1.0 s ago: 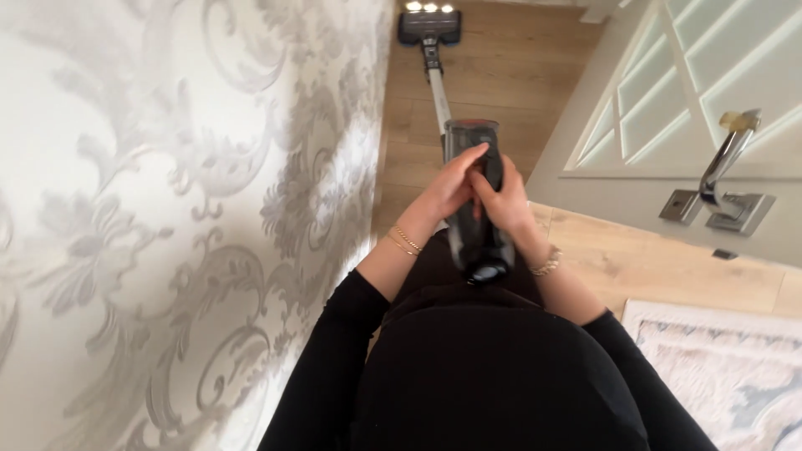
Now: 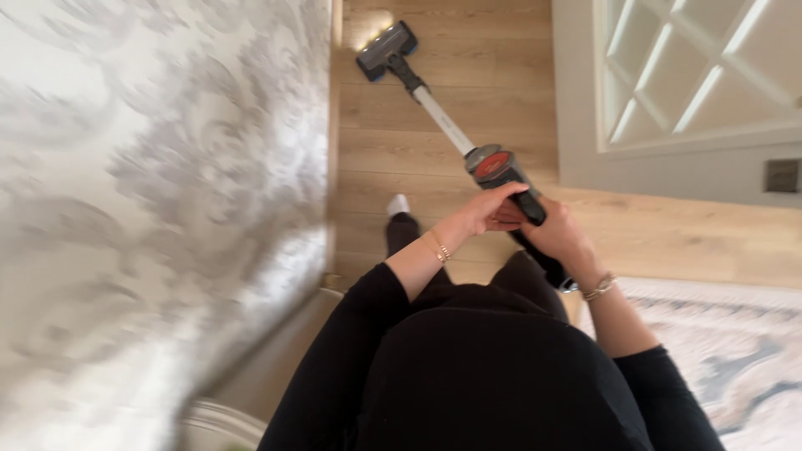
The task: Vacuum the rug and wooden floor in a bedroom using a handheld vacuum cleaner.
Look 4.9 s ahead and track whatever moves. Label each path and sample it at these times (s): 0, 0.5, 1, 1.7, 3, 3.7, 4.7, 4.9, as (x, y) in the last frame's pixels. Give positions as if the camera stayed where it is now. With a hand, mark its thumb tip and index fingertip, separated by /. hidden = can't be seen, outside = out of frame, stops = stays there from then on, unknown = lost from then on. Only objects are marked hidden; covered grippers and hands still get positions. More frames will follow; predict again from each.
cordless stick vacuum cleaner: (486, 163) (778, 199) outside outside outside outside outside outside
left hand: (525, 187)/(525, 210) outside outside outside outside outside outside outside
right hand: (525, 222)/(528, 203) outside outside outside outside outside outside outside

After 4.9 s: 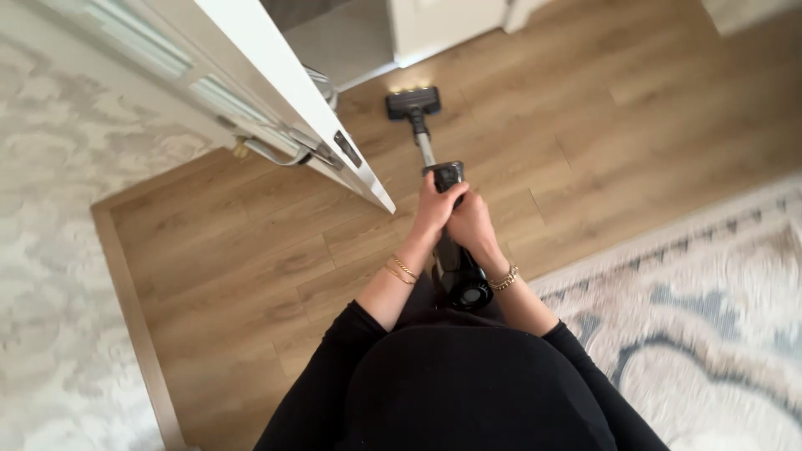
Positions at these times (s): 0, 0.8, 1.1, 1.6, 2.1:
cordless stick vacuum cleaner: (442, 177) (493, 142) (525, 163) (411, 109) (272, 18)
left hand: (465, 180)/(451, 171) (530, 146)/(484, 143) (597, 176)/(595, 176) (458, 112)/(452, 103) (297, 21)/(303, 41)
right hand: (443, 200)/(452, 196) (511, 174)/(510, 177) (590, 212)/(586, 211) (450, 139)/(451, 141) (292, 42)/(293, 44)

